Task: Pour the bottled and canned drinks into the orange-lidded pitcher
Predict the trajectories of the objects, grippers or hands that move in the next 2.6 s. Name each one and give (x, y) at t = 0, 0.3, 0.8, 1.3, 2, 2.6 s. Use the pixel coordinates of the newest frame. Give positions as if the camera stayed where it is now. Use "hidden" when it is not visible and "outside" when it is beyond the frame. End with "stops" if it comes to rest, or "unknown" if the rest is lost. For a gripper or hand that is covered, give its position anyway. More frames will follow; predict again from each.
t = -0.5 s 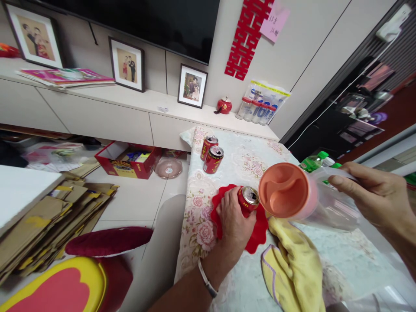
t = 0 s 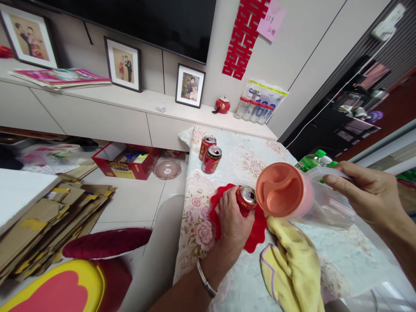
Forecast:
clear pitcher with orange lid: (309, 191) (310, 189) (311, 186) (291, 181) (290, 186) (290, 186)

